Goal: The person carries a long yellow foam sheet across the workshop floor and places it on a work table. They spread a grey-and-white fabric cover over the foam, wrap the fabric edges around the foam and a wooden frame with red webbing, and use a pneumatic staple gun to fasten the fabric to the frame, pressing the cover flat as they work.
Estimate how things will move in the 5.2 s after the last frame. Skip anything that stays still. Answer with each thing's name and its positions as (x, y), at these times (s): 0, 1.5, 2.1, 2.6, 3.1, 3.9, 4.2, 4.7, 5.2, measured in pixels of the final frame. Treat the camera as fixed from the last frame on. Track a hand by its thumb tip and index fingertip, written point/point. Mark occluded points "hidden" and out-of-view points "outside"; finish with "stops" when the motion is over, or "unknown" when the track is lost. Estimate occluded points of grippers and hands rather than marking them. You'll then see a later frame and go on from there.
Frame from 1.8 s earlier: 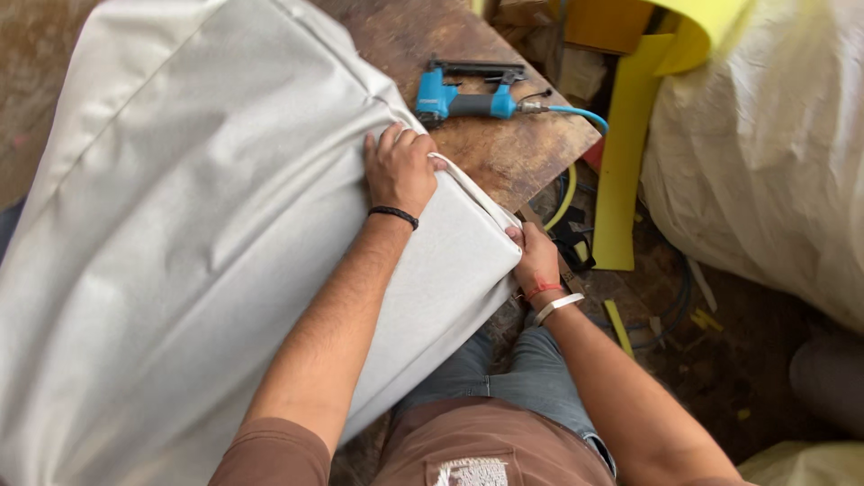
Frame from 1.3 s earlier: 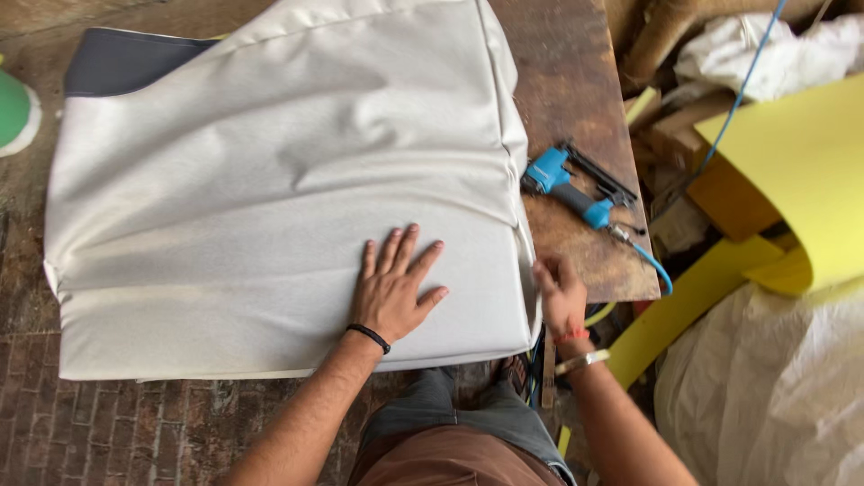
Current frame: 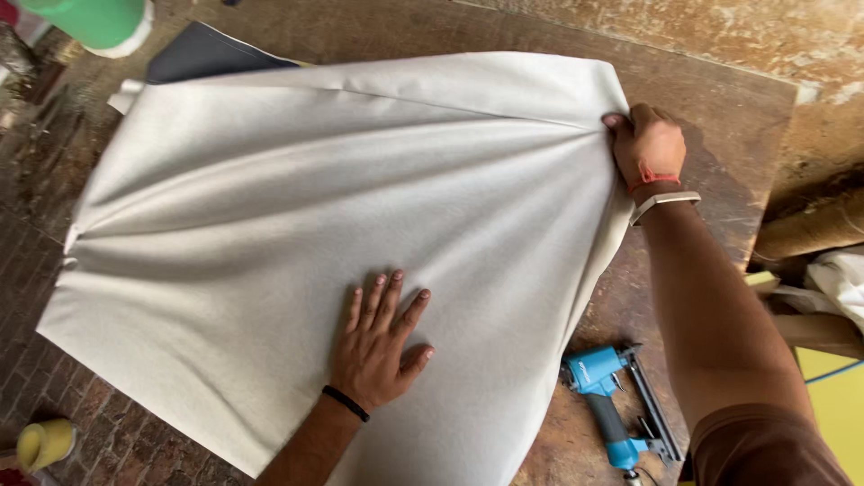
grey-and-white fabric cover: (358, 257) (320, 228) (267, 180) (308, 198) (333, 208) (303, 202) (300, 200) (296, 180) (285, 217)
left hand: (432, 348)/(424, 290) (216, 146)/(190, 106) (175, 54)/(162, 34) (234, 90)/(247, 99) (266, 105)/(274, 109) (243, 125)/(260, 131) (227, 183)/(239, 195) (250, 179)/(252, 186) (164, 181)/(155, 159)
right hand: (606, 109)/(630, 116) (277, 107)/(286, 29) (223, 6)/outside (253, 22)/(263, 18) (267, 43)/(278, 35) (228, 80)/(266, 60) (232, 70)/(260, 55) (174, 226)/(178, 179) (252, 219)/(270, 170)

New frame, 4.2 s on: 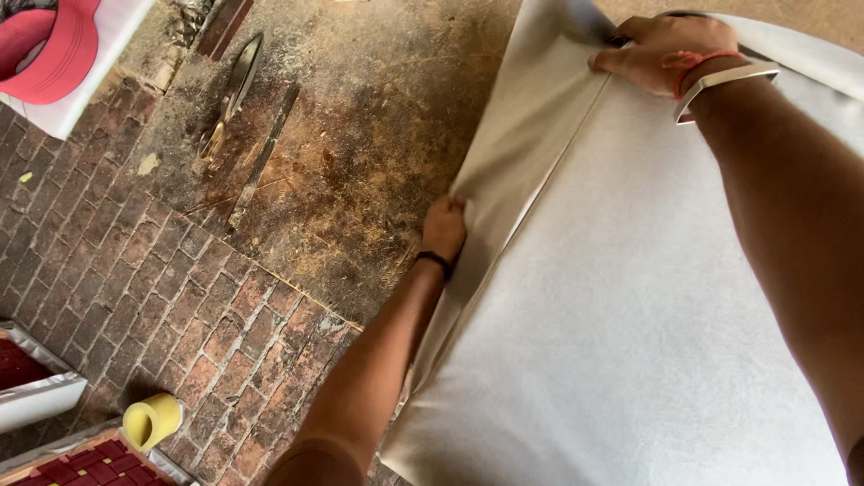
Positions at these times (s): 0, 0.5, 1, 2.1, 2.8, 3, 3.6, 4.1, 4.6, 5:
grey-and-white fabric cover: (628, 263) (683, 260) (777, 365) (779, 322) (838, 362) (794, 343) (794, 320) (863, 330) (815, 302) (863, 323)
left hand: (465, 199)/(467, 211) (504, 200)/(492, 205) (465, 227)/(450, 192) (639, 127)/(613, 57) outside outside (829, 225)/(849, 142) outside outside outside
right hand: (592, 66)/(615, 37) (540, 327)/(546, 255) (690, 345)/(733, 277) (786, 196)/(845, 133) outside outside outside outside outside outside

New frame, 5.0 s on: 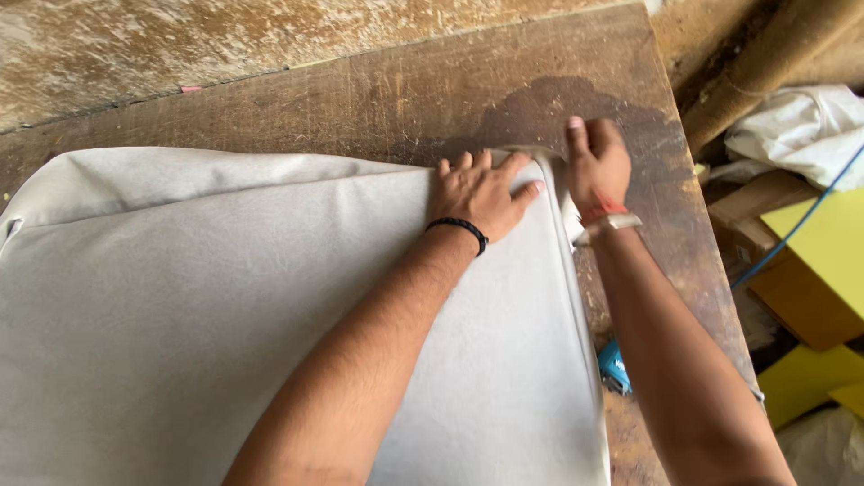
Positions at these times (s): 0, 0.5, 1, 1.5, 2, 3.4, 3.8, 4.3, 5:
grey-and-white fabric cover: (290, 317) (288, 345) (294, 426) (252, 473) (272, 450) (211, 429) (168, 435) (166, 464) (202, 380)
left hand: (541, 186)/(523, 152) (527, 211)/(519, 165) outside/(481, 438) outside outside outside outside/(145, 464) (109, 409)/(141, 399) (132, 398)/(170, 391)
right hand: (567, 124)/(570, 139) (479, 347)/(555, 283) outside outside outside outside outside/(60, 484) outside/(14, 470) (61, 354)/(88, 290)

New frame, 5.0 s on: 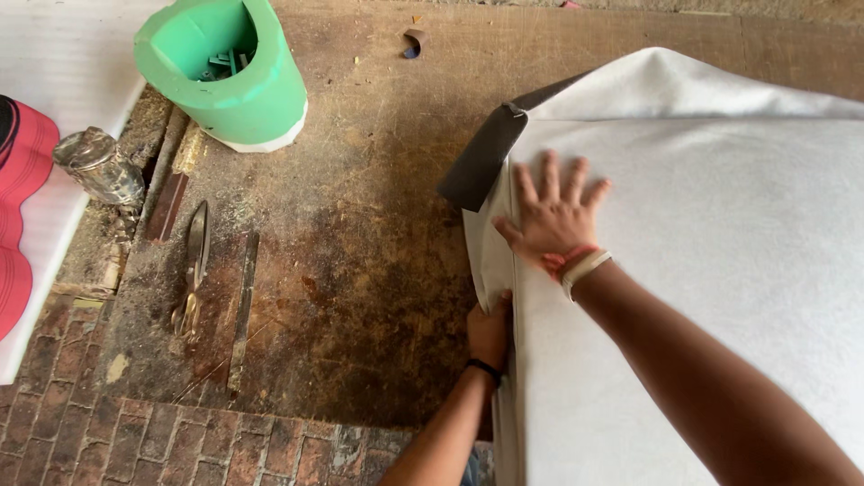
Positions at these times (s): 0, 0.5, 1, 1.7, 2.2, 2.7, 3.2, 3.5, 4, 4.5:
grey-and-white fabric cover: (689, 270) (678, 261) (704, 320) (791, 379) (797, 383) (786, 347) (823, 392) (821, 420) (760, 400) (791, 392)
left hand: (504, 285)/(506, 290) (500, 176)/(487, 170) (485, 208)/(478, 215) outside/(834, 471) outside outside outside outside outside outside/(672, 475)
right hand: (496, 224)/(521, 172) (480, 212)/(488, 174) (732, 338)/(783, 294) outside outside outside outside outside outside outside/(852, 450)

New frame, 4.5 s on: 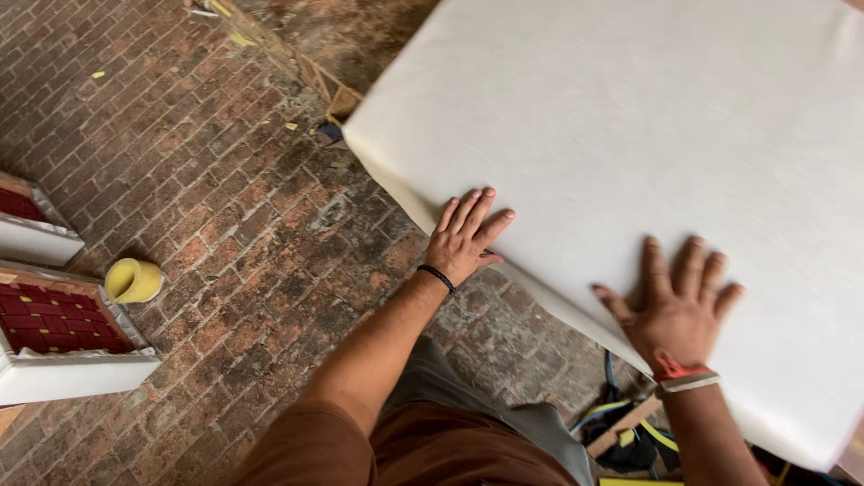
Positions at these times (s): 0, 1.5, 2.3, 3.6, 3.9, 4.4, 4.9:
grey-and-white fabric cover: (635, 175) (623, 187) (685, 155) outside outside hidden outside
left hand: (504, 262)/(513, 207) (521, 336)/(527, 342) (581, 334)/(578, 324) outside outside outside outside
right hand: (594, 291)/(650, 236) (581, 287)/(641, 269) outside unknown

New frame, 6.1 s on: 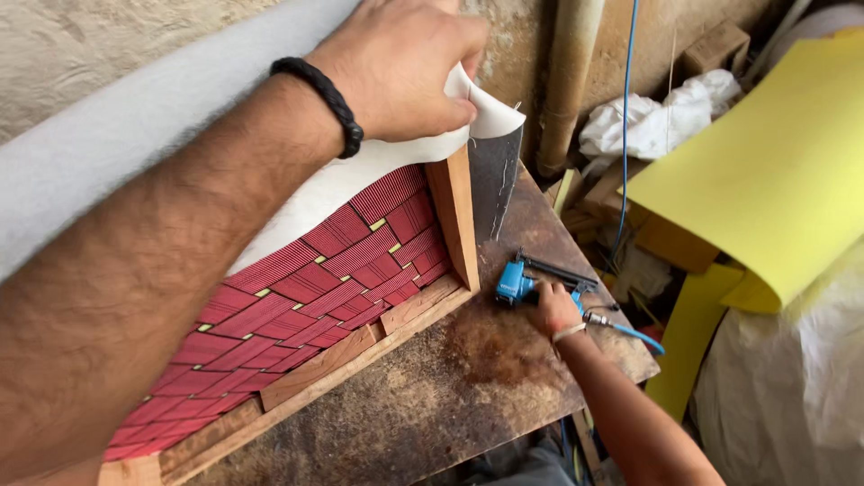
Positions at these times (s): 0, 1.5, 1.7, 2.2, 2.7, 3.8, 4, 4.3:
grey-and-white fabric cover: (189, 135) (111, 194) (69, 185) (68, 158) outside outside outside outside
wooden frame with red webbing: (297, 317) (152, 356) (242, 314) (219, 292) (67, 384) outside outside (2, 446)
blue pneumatic staple gun: (540, 286) (504, 242) (450, 318) hidden hidden outside outside hidden
left hand: (465, 111)/(458, 78) (470, 60)/(462, 59) (418, 32)/outside outside outside outside outside outside
right hand: (518, 298)/(529, 272) (511, 269)/(506, 238) (461, 338)/(458, 315) (392, 248)/(393, 222) outside outside outside (79, 418)/(23, 419)

